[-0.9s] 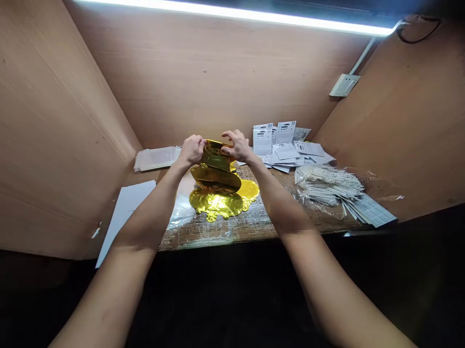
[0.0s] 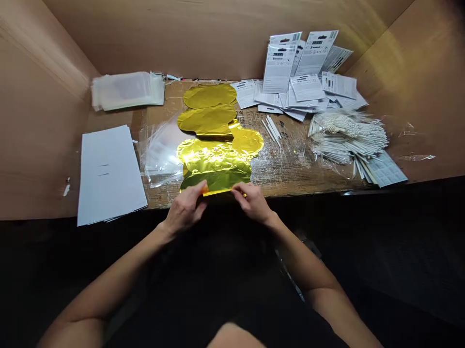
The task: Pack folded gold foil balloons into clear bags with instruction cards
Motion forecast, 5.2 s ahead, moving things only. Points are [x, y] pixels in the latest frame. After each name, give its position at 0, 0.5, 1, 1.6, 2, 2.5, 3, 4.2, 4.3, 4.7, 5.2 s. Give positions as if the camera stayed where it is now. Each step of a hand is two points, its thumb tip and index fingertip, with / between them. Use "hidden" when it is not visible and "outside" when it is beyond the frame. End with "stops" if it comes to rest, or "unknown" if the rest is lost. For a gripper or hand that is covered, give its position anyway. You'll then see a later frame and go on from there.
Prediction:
gold foil balloon: [216, 176] [218, 178] [221, 173] [228, 181] [224, 185] [227, 186] [215, 199] [203, 185] [211, 190] hidden hidden
white folding instruction card: [109, 174] [109, 174] [109, 174] [109, 174] [109, 174] [109, 174] [109, 174] [191, 150] [202, 156] [231, 199] [220, 166]
left hand: [205, 201]/[211, 186] [210, 204]/[222, 198] [214, 178]/[215, 171] [222, 166]/[224, 167] [223, 178]/[213, 159] [220, 184]/[220, 176] [207, 203]/[215, 203] [191, 164]/[182, 158] [185, 161]/[193, 158] [231, 183]/[223, 190] [223, 152]/[216, 148]
right hand: [231, 189]/[229, 193] [235, 192]/[235, 188] [230, 169]/[237, 169] [228, 164]/[225, 162] [234, 165]/[228, 168] [232, 182]/[228, 173] [224, 189]/[223, 191] [204, 170]/[211, 164] [215, 168]/[215, 170] [223, 178]/[235, 181] [249, 130]/[247, 143]

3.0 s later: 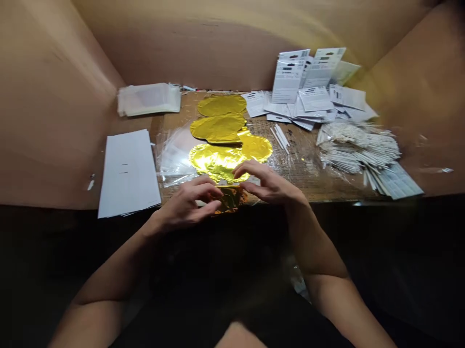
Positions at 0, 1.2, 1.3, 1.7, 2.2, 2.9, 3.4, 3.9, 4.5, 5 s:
gold foil balloon: [230, 196] [219, 183] [225, 187] hidden hidden hidden hidden hidden hidden hidden
white folding instruction card: [129, 172] [205, 153] [216, 159] [243, 203] [233, 170] [227, 163] [247, 182] [239, 195] [225, 203] [214, 200]
clear plastic bag: hidden hidden hidden hidden hidden hidden [181, 148] [167, 134] [134, 154] [192, 168]
thin white straw: hidden hidden hidden hidden [265, 143] [249, 161] hidden hidden hidden hidden
left hand: [221, 201]/[228, 202] [208, 164]/[199, 159] [203, 161]/[209, 159] [244, 184]/[235, 191] [237, 156]/[230, 152] [224, 149]/[223, 148] [197, 147]/[189, 140] [170, 131]/[165, 132] [141, 141]/[142, 144] [195, 156]/[204, 157]
right hand: [237, 189]/[236, 192] [219, 171]/[225, 166] [230, 169]/[229, 171] [237, 178]/[247, 183] [262, 136]/[259, 148] [242, 158]/[255, 165] [255, 176]/[247, 175] [250, 185]/[240, 188] [231, 193]/[222, 197] [218, 185]/[212, 191]

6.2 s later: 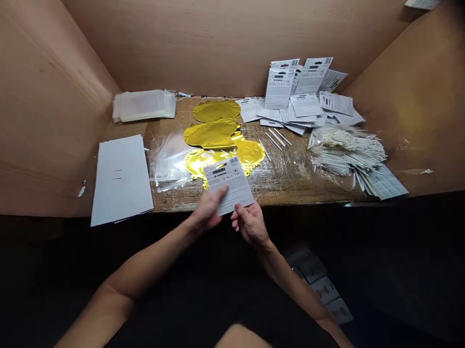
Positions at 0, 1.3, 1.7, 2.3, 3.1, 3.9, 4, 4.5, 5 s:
white folding instruction card: [229, 186] [246, 171] [246, 184] [260, 174] [329, 102] stops
clear plastic bag: [229, 186] [246, 171] [246, 184] [260, 174] [329, 102] stops
gold foil balloon: [212, 132] [212, 132] [212, 132] [212, 132] [213, 148] [250, 115] [246, 114] [210, 184] [197, 190]
left hand: [228, 184]/[231, 184] [241, 186]/[243, 189] [240, 199]/[239, 205] [223, 178]/[227, 177] [209, 133]/[200, 136] [242, 88]/[243, 84] [238, 103]/[240, 104] [202, 220]/[211, 215] [191, 212]/[193, 209]
right hand: [237, 203]/[239, 201] [244, 197]/[239, 199] [264, 224]/[265, 212] [277, 182]/[284, 181] [222, 116]/[235, 130] [290, 75]/[285, 102] [278, 107]/[282, 111] [226, 211]/[219, 213] [211, 196]/[213, 200]

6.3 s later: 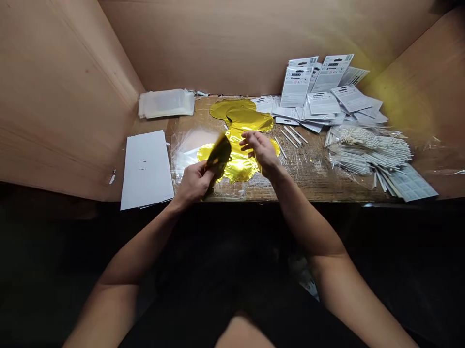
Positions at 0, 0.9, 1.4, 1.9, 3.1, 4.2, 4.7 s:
gold foil balloon: [219, 157] [235, 175] [225, 191] [218, 184] hidden hidden hidden
white folding instruction card: [146, 168] [146, 168] [146, 168] [141, 170] [260, 199] [254, 197] [260, 204]
left hand: [216, 170]/[219, 172] [231, 178]/[233, 172] [217, 193]/[225, 198] [135, 172]/[119, 173] [252, 185]/[237, 190] [247, 165]/[243, 181] [256, 181]/[242, 191]
right hand: [229, 144]/[231, 151] [232, 174]/[229, 170] [230, 185]/[229, 186] [223, 180]/[229, 184] [249, 182]/[250, 185] [254, 178]/[253, 184] [253, 177]/[258, 186]

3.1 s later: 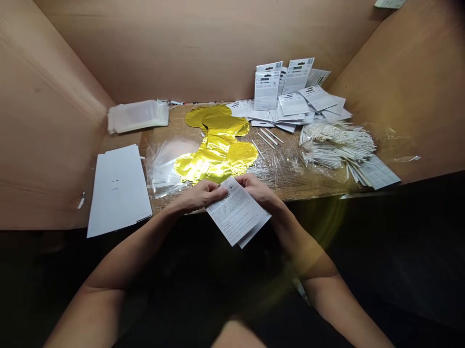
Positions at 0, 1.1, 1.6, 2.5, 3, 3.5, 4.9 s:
white folding instruction card: [238, 211] [232, 208] [238, 215] [229, 226] [223, 185] [210, 173] [221, 195]
thin white straw: hidden hidden hidden hidden [253, 146] [232, 171] hidden
left hand: [229, 197]/[217, 202] [223, 176]/[223, 192] [233, 192]/[222, 203] [223, 197]/[214, 208] [219, 174]/[216, 171] [204, 164]/[199, 160] [151, 138]/[146, 143]
right hand: [225, 195]/[228, 197] [230, 190]/[232, 194] [230, 188]/[237, 196] [231, 192]/[237, 202] [245, 150]/[244, 157] [234, 172]/[242, 175] [230, 189]/[225, 192]

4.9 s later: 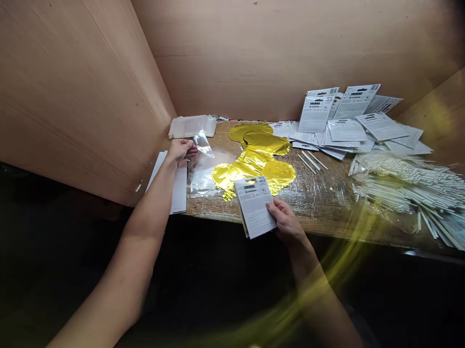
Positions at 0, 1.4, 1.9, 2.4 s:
white folding instruction card: [256, 206] [248, 200] [248, 186] [236, 179]
clear plastic bag: [201, 146] [246, 170] [237, 160] [232, 161]
left hand: [200, 142]/[195, 147] [246, 188]/[242, 185] [243, 168]/[236, 167] [229, 170]/[226, 167]
right hand: [263, 202]/[257, 203] [258, 197]/[259, 205] [255, 183]/[260, 193] [257, 193]/[258, 199]

